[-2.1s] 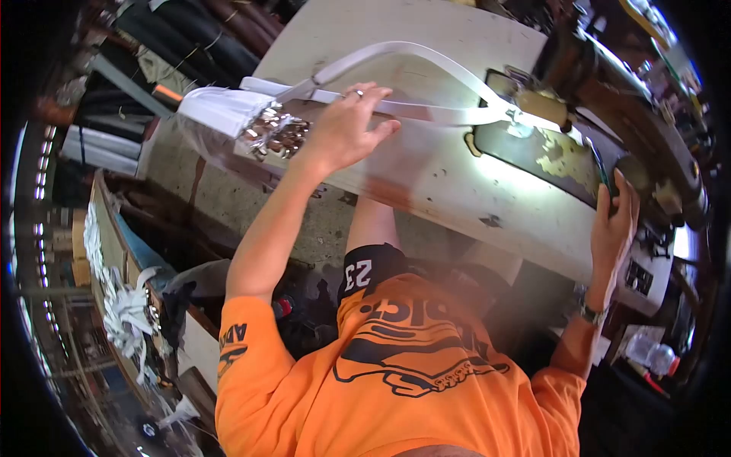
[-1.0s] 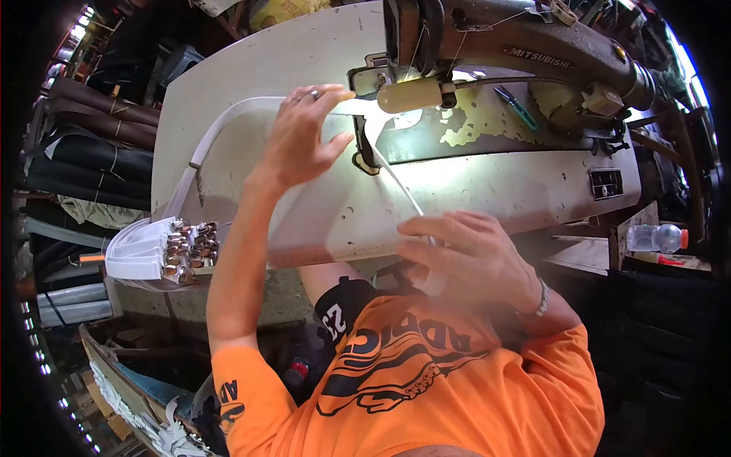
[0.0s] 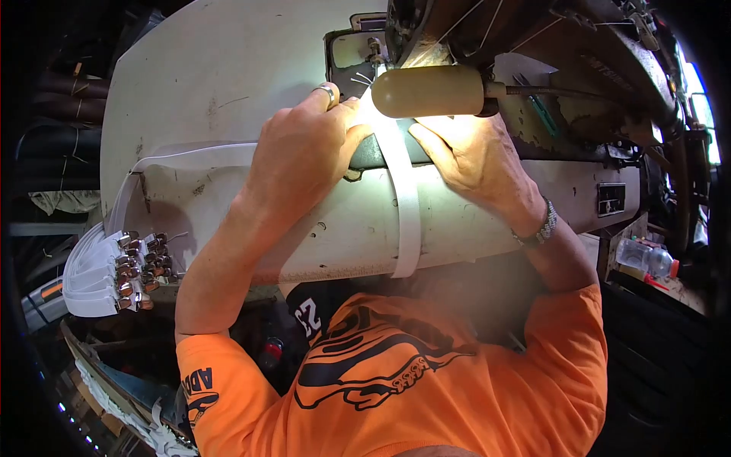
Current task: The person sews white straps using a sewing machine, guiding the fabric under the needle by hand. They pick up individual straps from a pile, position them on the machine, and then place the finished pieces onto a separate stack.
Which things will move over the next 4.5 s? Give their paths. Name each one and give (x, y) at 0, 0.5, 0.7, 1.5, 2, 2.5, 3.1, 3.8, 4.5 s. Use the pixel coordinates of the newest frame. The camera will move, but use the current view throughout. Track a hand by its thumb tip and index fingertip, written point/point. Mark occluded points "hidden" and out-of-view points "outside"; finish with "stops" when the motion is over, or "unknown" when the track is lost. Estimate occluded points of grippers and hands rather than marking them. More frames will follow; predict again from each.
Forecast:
white suspender strap with metal clips: (384, 126) (382, 126) (384, 125) (390, 128) (393, 127) (393, 127) (393, 127) (376, 103) (372, 100)
left hand: (361, 127)/(352, 119) (366, 131)/(349, 112) (367, 128)/(352, 112) (372, 124)/(361, 116) (371, 121)/(356, 118) (370, 116)/(371, 103) (367, 109)/(362, 97) (373, 109)/(355, 107) (372, 110)/(357, 108)
right hand: (421, 134)/(415, 115) (420, 131)/(410, 112) (419, 135)/(412, 116) (420, 136)/(413, 117) (421, 135)/(410, 111) (419, 136)/(408, 112) (421, 136)/(414, 120) (424, 129)/(418, 123) (403, 143)/(407, 118)

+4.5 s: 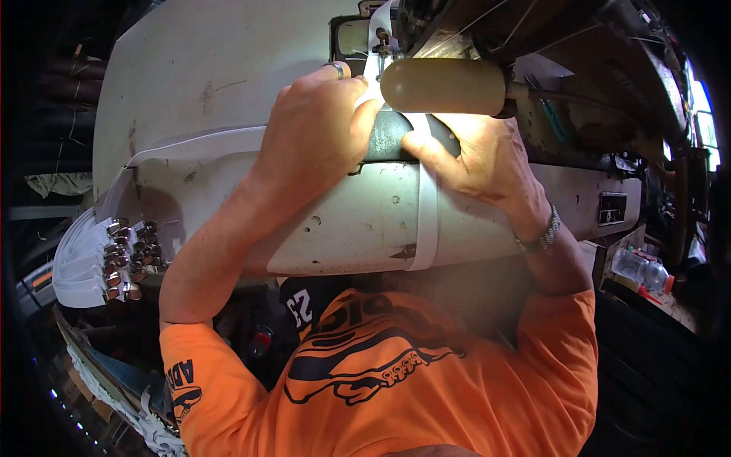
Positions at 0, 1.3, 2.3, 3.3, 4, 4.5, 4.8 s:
white suspender strap with metal clips: (377, 91) (375, 94) (375, 97) (381, 107) (383, 110) (388, 111) (382, 102)
left hand: (377, 102)/(361, 99) (368, 87)/(368, 53) (366, 85)/(367, 46) (362, 89)/(367, 53) (359, 84)/(363, 48) (352, 70)/(361, 38) (366, 77)/(363, 47)
right hand: (408, 139)/(413, 112) (436, 128)/(421, 103) (448, 122)/(440, 109) (449, 111)/(463, 120) (451, 113)/(469, 123) (460, 97)/(468, 91) (587, 212)/(580, 163)

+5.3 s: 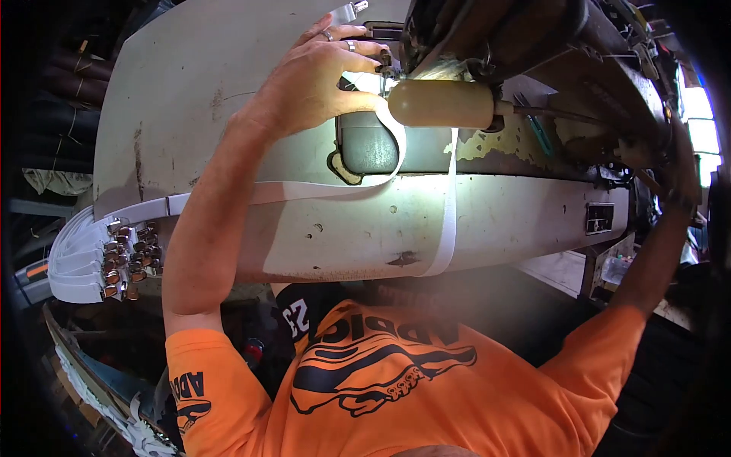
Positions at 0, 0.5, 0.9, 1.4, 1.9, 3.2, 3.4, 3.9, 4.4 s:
white suspender strap with metal clips: (384, 112) (384, 115) (382, 99) (390, 119) (401, 119) (361, 120) (359, 121) (363, 117) (370, 109)
left hand: (367, 92)/(373, 69) (357, 91)/(368, 69) (333, 103)/(340, 64) (394, 327)/(400, 309) (362, 101)/(376, 64) (382, 123)/(359, 122) (383, 121)/(359, 119) (380, 122)/(358, 103) (374, 120)/(355, 106)
right hand: (675, 133)/(672, 119) (674, 133)/(670, 115) (559, 197)/(579, 180) (397, 217)/(450, 174) (472, 161)/(482, 132) (465, 114)/(467, 96) (464, 113)/(465, 95) (463, 113)/(468, 98) (469, 112)/(476, 100)

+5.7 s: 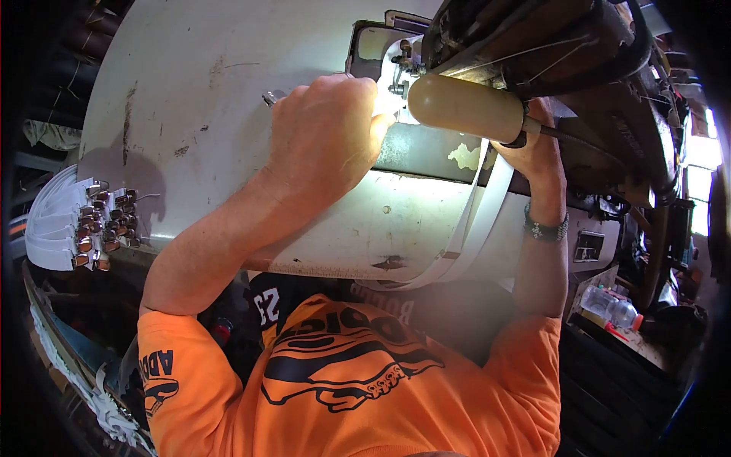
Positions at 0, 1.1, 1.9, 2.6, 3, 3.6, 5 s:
white suspender strap with metal clips: (388, 101) (394, 119) (379, 138) (351, 149) (394, 129) (406, 140) (397, 129)
left hand: (381, 113)/(354, 116) (410, 174)/(382, 155) (446, 2)/outside outside (365, 118)/(382, 81) (384, 148)/(403, 131) (369, 152)/(381, 116)
right hand: (491, 119)/(502, 109) (473, 94)/(477, 80) (463, 64)/(463, 55) (538, 106)/(537, 94) (528, 111)/(526, 100) (442, 151)/(433, 128) (449, 149)/(420, 118)

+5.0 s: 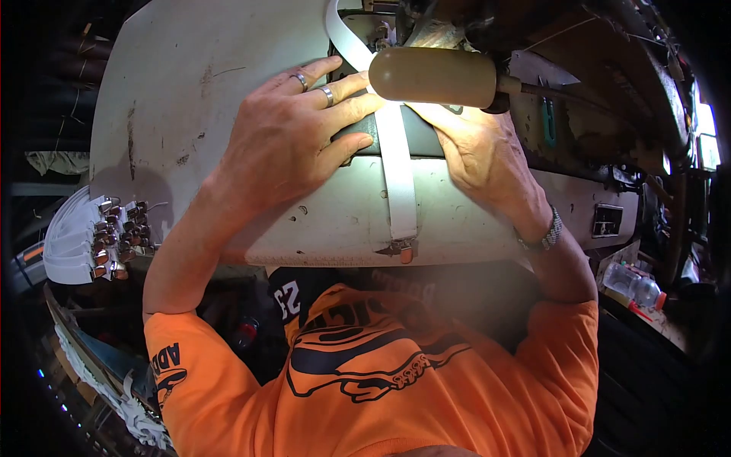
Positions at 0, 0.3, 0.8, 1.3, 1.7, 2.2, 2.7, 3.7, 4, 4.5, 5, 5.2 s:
white suspender strap with metal clips: (387, 112) (387, 109) (383, 98) (387, 106) (375, 71) (360, 67) (376, 88) (366, 80) (364, 79) stops
left hand: (359, 139)/(367, 101) (368, 134)/(371, 96) (361, 136)/(359, 96) (374, 156)/(368, 96) (338, 81)/(351, 58) (354, 34)/(350, 31) (382, 91)/(364, 69) (376, 93)/(365, 71) (372, 90)/(367, 64) (373, 91)/(367, 67) (375, 93)/(367, 67) (374, 97)/(367, 68)
right hand: (444, 127)/(409, 99) (443, 126)/(408, 98) (444, 130)/(409, 98) (449, 141)/(419, 111) unknown

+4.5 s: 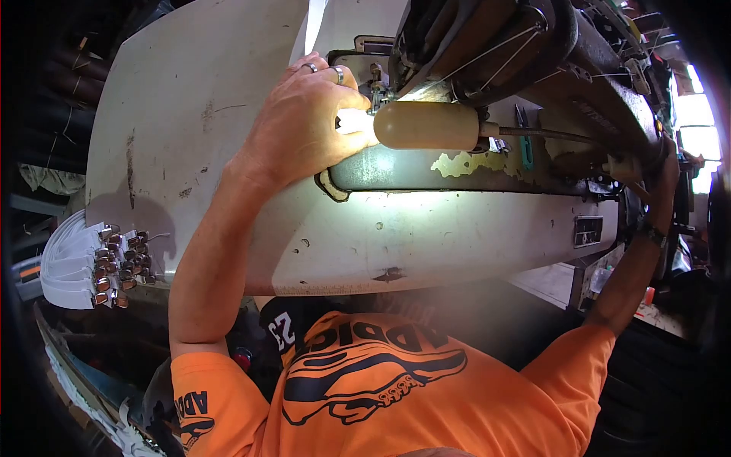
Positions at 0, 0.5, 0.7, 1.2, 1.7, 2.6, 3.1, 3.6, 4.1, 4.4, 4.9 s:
white suspender strap with metal clips: (356, 120) (355, 121) (355, 121) (354, 113) (355, 106) (356, 108) (328, 67) (303, 53) (324, 55) (315, 45) (273, 55)
left hand: (367, 132)/(361, 109) (368, 134)/(360, 109) (368, 137)/(361, 110) (363, 129)/(361, 102) (356, 121)/(350, 101) (359, 116)/(354, 98) (314, 80)/(313, 61) (296, 71)/(296, 43) (324, 86)/(316, 45) (207, 45)/(213, 22) (102, 111)/(107, 101)
right hand: (663, 133)/(650, 129) (665, 152)/(667, 132) (669, 155)/(656, 134) (669, 156)/(653, 137) (668, 155)/(652, 137) (669, 137)/(653, 121) (665, 133)/(652, 120) (619, 188)/(620, 180) (434, 96)/(434, 91) (450, 89)/(450, 92) (455, 90)/(455, 91)

